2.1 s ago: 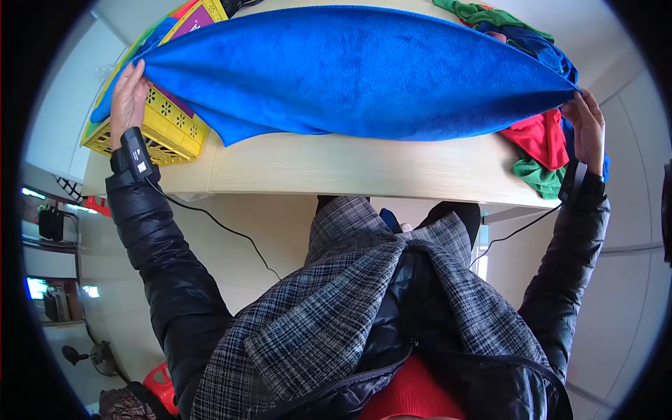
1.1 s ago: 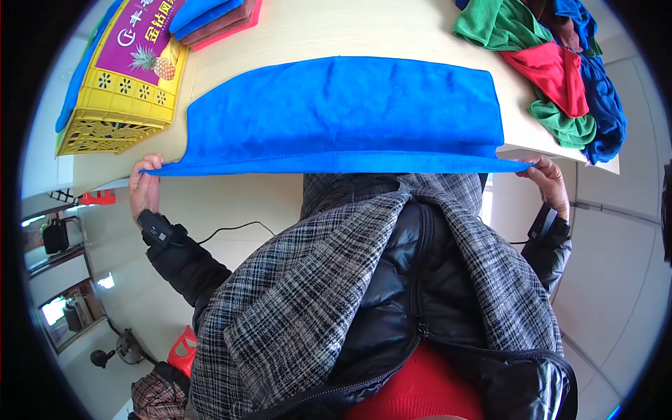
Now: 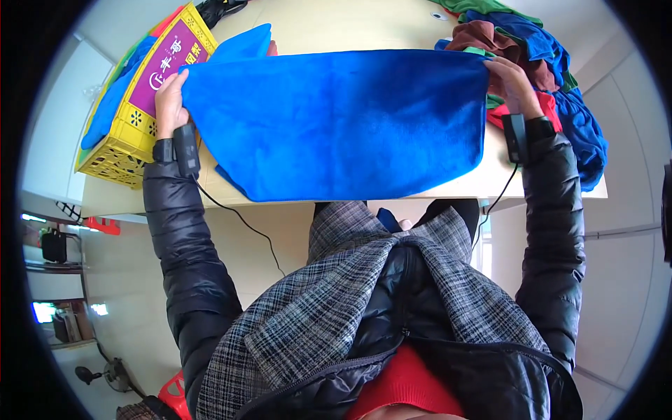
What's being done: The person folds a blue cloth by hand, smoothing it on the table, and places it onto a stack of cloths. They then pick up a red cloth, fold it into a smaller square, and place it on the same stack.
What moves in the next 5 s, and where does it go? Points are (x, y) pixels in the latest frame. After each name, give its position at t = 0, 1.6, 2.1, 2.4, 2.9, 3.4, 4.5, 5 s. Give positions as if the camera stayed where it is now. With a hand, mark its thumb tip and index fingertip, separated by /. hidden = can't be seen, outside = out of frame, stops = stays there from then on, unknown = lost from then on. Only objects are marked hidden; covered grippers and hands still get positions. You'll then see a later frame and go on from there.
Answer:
blue microfiber cloth: (338, 124) (355, 143) (343, 148) (365, 114) (394, 35) (363, 58) (369, 121) (358, 129)
left hand: (187, 68)/(191, 67) (328, 60)/(319, 70) (315, 76)/(311, 79) (315, 30)/(310, 35) outside outside (332, 203)/(334, 191) unknown
right hand: (485, 60)/(480, 61) (390, 128)/(386, 128) (380, 138)/(377, 133) (457, 118)/(452, 108) (519, 13)/(511, 15) (484, 13)/(478, 12) (348, 184)/(347, 178) (447, 146)/(440, 138)

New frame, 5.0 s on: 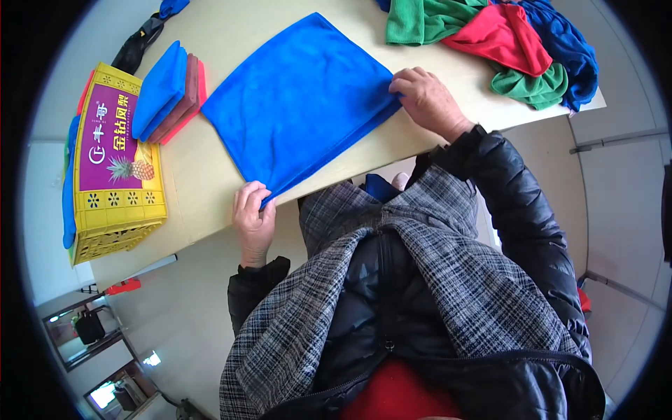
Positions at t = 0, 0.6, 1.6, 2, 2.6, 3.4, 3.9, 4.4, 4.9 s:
blue microfiber cloth: (299, 105) (305, 115) (276, 81) (287, 78) (291, 73) (315, 117) stops
right hand: (405, 97)/(394, 90) (413, 116)/(408, 110) (410, 17)/(406, 4) outside (425, 62)/(416, 55) (355, 156)/(349, 140) (329, 190)/(307, 163) (352, 161)/(327, 145) (311, 77)/(310, 54)

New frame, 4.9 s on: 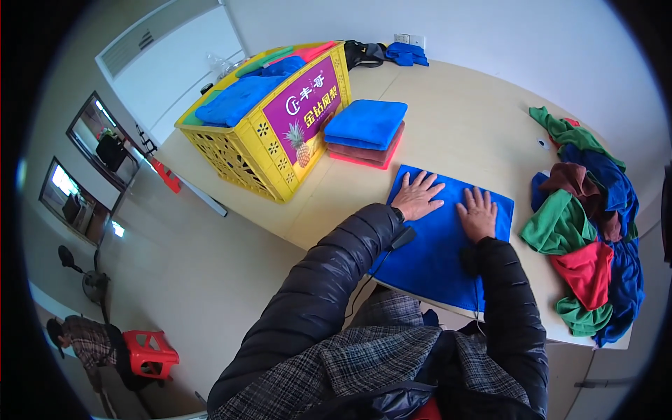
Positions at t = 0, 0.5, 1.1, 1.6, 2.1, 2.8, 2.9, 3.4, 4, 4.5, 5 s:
right hand: (456, 206)/(466, 188) (490, 213)/(501, 198) (471, 226)/(482, 208) (479, 245)/(490, 224) (463, 277)/(476, 255) (472, 231)/(486, 209) (463, 213)/(477, 192) (476, 201)/(490, 187) (457, 199)/(468, 182) (467, 200)/(478, 185) (487, 218)/(501, 201)

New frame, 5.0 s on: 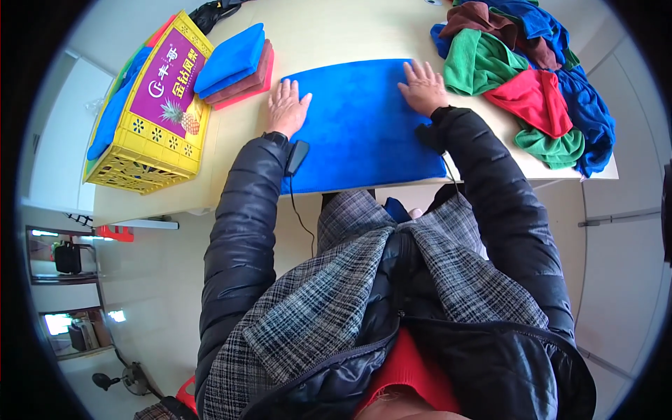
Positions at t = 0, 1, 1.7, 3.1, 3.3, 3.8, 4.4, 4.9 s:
right hand: (399, 83)/(407, 62) (400, 126)/(413, 101) (420, 176)/(418, 140) (420, 99)/(424, 112) (420, 109)/(423, 117) (428, 125)/(434, 122) (399, 125)/(399, 113) (366, 134)/(365, 111)

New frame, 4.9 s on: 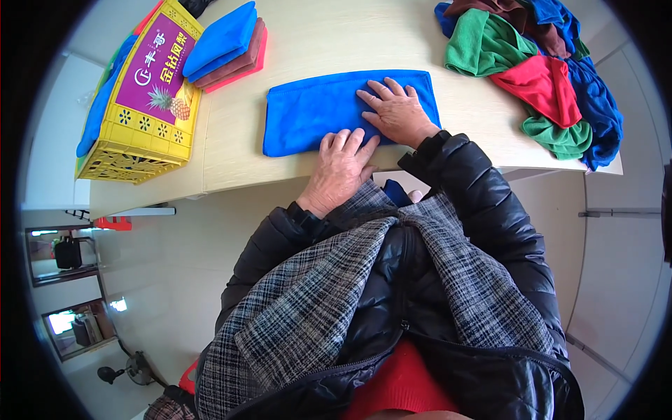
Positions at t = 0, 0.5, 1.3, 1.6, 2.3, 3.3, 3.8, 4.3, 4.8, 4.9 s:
blue microfiber cloth: (349, 110) (349, 110) (349, 110) (349, 110) (347, 114) (348, 113) (356, 117) stops
left hand: (373, 164)/(374, 139) (321, 151)/(320, 134) (296, 129)/(290, 109) (299, 100)/(297, 85) (276, 132)/(268, 123) (274, 131)/(257, 113) (271, 131)/(254, 114) (273, 133)/(260, 117) (342, 164)/(341, 137) (360, 170)/(361, 140)
right hand: (364, 115)/(363, 91) (371, 121)/(369, 94) (406, 127)/(404, 103) (401, 92)/(399, 75) (423, 105)/(419, 95) (433, 124)/(434, 112) (435, 135)/(438, 119) (438, 143)/(441, 124) (420, 145)/(425, 112) (386, 166)/(381, 128)

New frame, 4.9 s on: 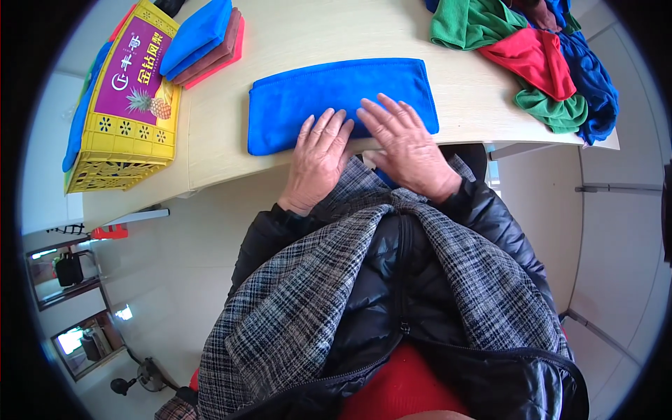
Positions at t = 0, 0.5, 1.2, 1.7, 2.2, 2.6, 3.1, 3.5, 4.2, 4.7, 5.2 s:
blue microfiber cloth: (341, 101) (341, 101) (341, 101) (341, 101) (341, 101) (340, 102) (335, 99) (310, 35) (334, 85) (334, 79) (338, 108)
left hand: (349, 150)/(348, 120) (357, 157)/(353, 118) (321, 144)/(307, 113) (346, 154)/(345, 124) (277, 99)/(272, 78) (274, 102)/(271, 88) (251, 100)/(242, 91) (185, 61)/(178, 62) (232, 31)/(230, 37) (248, 34)/(242, 37) (257, 128)/(255, 120)
right hand: (376, 145)/(368, 105) (361, 165)/(355, 119) (377, 166)/(364, 126) (388, 153)/(377, 122) (403, 77)/(393, 60) (400, 72)/(389, 57) (413, 69)/(407, 57) (470, 12)/(469, 2) outside (412, 13)/(416, 7) (433, 106)/(431, 95)

